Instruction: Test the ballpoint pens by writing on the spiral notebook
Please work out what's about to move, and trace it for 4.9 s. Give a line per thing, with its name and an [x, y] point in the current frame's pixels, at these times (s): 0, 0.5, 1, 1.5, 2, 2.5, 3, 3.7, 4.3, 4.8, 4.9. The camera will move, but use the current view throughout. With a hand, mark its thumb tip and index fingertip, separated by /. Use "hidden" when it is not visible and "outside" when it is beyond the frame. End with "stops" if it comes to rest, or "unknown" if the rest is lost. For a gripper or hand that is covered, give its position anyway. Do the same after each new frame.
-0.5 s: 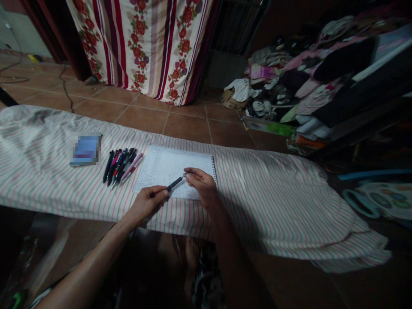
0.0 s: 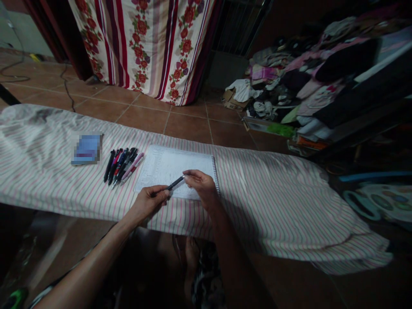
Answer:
left hand: [171, 192]/[172, 192] [169, 194]/[171, 193] [168, 194]/[170, 192] [167, 195]/[169, 192] [164, 196]/[168, 192] [163, 197]/[168, 195] [158, 196]/[162, 189] [158, 194]/[161, 190] stops
right hand: [184, 177]/[183, 174] [183, 180]/[183, 179] [184, 183]/[184, 184] [184, 184]/[181, 188] [183, 183]/[189, 193] [178, 184]/[184, 194] [177, 180]/[184, 192] [176, 183]/[172, 181] [175, 181]/[172, 177] [175, 185]/[173, 184] [175, 185]/[174, 184]

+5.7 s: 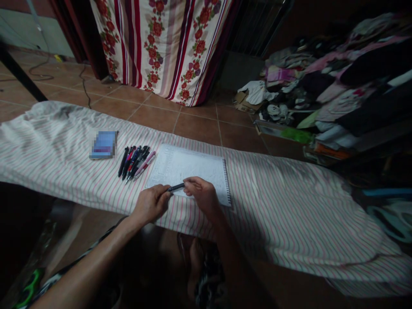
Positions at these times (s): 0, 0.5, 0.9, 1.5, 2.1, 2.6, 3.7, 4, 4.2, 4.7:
black ballpoint pen: [172, 189] [170, 190] [169, 190] [168, 190] [168, 189] [169, 187] [171, 184] [183, 177] stops
left hand: [169, 193]/[172, 192] [167, 193]/[169, 192] [167, 193]/[170, 192] [166, 193]/[168, 190] [166, 193]/[168, 189] [169, 192]/[171, 190] [172, 184]/[179, 189] [171, 183]/[179, 180] [174, 189]/[181, 179] [176, 195]/[182, 180]
right hand: [185, 183]/[183, 183] [184, 183]/[183, 186] [183, 183]/[182, 183] [183, 181]/[181, 183] [182, 180]/[180, 183] [182, 178]/[180, 178] [182, 182]/[173, 172] [191, 177]/[188, 166] [191, 178]/[190, 165] [187, 178]/[186, 167]

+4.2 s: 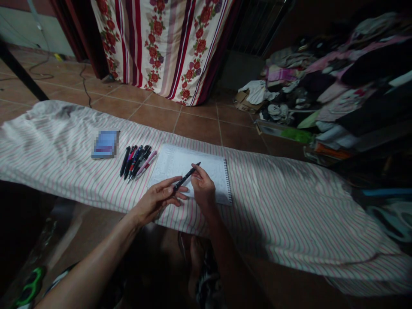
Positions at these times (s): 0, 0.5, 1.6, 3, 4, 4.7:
black ballpoint pen: [186, 177] [185, 178] [183, 180] [208, 171] [191, 169] [189, 173]
left hand: [176, 189]/[183, 179] [179, 194]/[184, 179] [186, 197]/[187, 186] [177, 190]/[183, 187] [169, 199]/[174, 196] [165, 206]/[171, 198]
right hand: [193, 177]/[191, 165] [188, 178]/[188, 166] [180, 179]/[179, 171] [203, 165]/[195, 166] [174, 169]/[175, 173] [171, 175]/[173, 179]

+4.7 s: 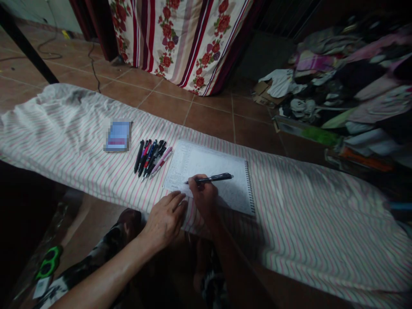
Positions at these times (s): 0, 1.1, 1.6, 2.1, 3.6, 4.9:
black ballpoint pen: [210, 179] [234, 155] [228, 150] [223, 145] [276, 164] [271, 188]
left hand: [183, 212]/[188, 204] [193, 193]/[198, 181] [195, 193]/[199, 181] stops
right hand: [191, 179]/[191, 183] [215, 155]/[213, 154] unknown

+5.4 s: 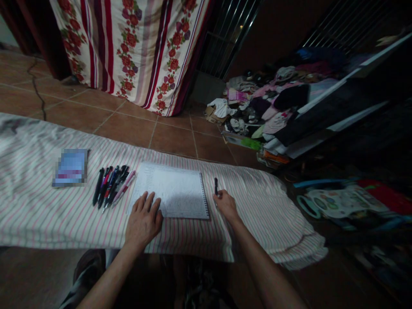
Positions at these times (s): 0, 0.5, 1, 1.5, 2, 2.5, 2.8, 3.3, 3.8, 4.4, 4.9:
red pen with black grip: [106, 184] [106, 184] [106, 184] [106, 184] [106, 184] [105, 184] [104, 184] [118, 181] [146, 190] [159, 200] [167, 200]
left hand: [158, 212]/[162, 200] [157, 213]/[160, 201] [126, 203]/[131, 196] [87, 200]/[95, 192] [91, 200]/[97, 193] [90, 199]/[95, 193] [87, 195]/[94, 190] [119, 201]/[125, 194] [137, 196]/[140, 190] [153, 201]/[156, 195] [164, 207]/[166, 201]
right hand: [215, 194]/[217, 194] [220, 196]/[221, 195] [217, 194]/[223, 191] [143, 195]/[142, 192] [111, 189]/[108, 187] [103, 185]/[98, 183] [105, 182]/[99, 180] [114, 185]/[123, 180] [146, 199]/[149, 195] [167, 195]/[164, 195] [177, 196]/[176, 192]

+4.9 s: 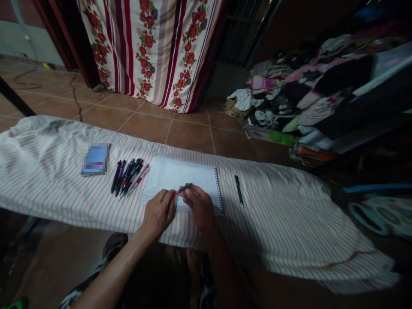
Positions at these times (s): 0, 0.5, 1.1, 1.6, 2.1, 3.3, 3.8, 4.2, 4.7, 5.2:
right hand: [187, 189]/[186, 185] [192, 186]/[188, 188] [191, 186]/[188, 188] [192, 185]/[188, 183] [191, 186]/[189, 184] [190, 186]/[189, 189] [191, 187]/[190, 190] [192, 188]/[190, 187] [198, 186]/[197, 183] [200, 191]/[198, 189]

